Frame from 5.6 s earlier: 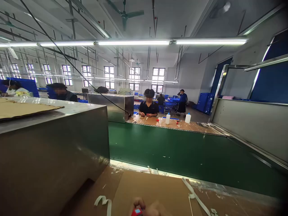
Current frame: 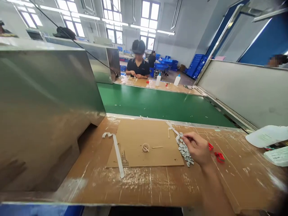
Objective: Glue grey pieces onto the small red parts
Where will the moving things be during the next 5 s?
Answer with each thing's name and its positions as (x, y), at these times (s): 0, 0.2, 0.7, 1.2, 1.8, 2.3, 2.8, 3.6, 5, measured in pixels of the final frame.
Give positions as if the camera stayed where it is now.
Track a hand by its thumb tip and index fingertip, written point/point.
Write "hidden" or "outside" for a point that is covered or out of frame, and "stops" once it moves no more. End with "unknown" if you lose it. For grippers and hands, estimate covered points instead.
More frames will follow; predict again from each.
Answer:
red toy car body with blue windows: hidden hidden hidden hidden hidden (123, 130) (125, 133) (138, 141) (141, 144)
thin wooden glue stick: (146, 148) (146, 148) (146, 148) (146, 148) (147, 153) (151, 149) (151, 148) (158, 142) (148, 146)
right hand: (185, 137)/(184, 139) (157, 139)/(155, 141) unknown

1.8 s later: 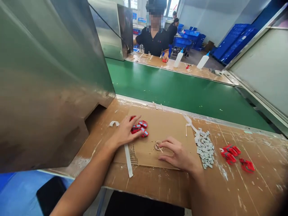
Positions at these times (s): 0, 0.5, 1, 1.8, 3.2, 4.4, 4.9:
red toy car body with blue windows: hidden (133, 119) (135, 122) (150, 134) (153, 138) (139, 123) (147, 126)
thin wooden glue stick: (159, 148) (164, 144) (164, 143) (176, 139) (163, 142) (163, 148) (163, 148)
left hand: (143, 130)/(142, 116) (137, 122)/(135, 113) (140, 125)/(134, 119) (154, 140)/(152, 131) (156, 143)/(155, 137) (143, 127)/(139, 118) unknown
right hand: (159, 156)/(158, 148) (161, 143)/(160, 145) (165, 142)/(167, 143) (178, 138)/(185, 139) (165, 142)/(170, 144) (215, 137)/(210, 135) (206, 137)/(205, 137)

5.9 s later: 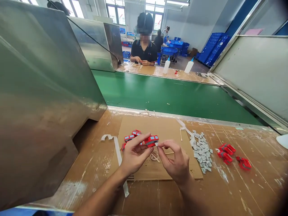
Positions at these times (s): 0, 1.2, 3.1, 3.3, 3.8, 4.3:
red toy car body with blue windows: (151, 141) (152, 148) (152, 149) (152, 150) (154, 152) (153, 150)
small grey plastic piece: (157, 144) (157, 148) hidden (157, 150) (159, 155) (158, 151)
left hand: (153, 148)/(151, 135) (157, 158)/(152, 140) unknown
right hand: (160, 148)/(160, 145) (160, 149)/(157, 151) (156, 151)/(154, 152) (161, 150)/(159, 152) (163, 154)/(158, 156) (162, 152)/(158, 153)

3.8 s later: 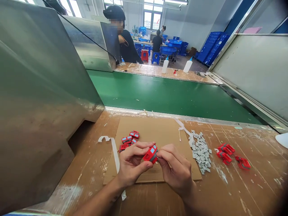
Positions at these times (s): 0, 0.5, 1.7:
left hand: (151, 164)/(150, 153) (149, 159)/(146, 152) (157, 161)/(150, 147)

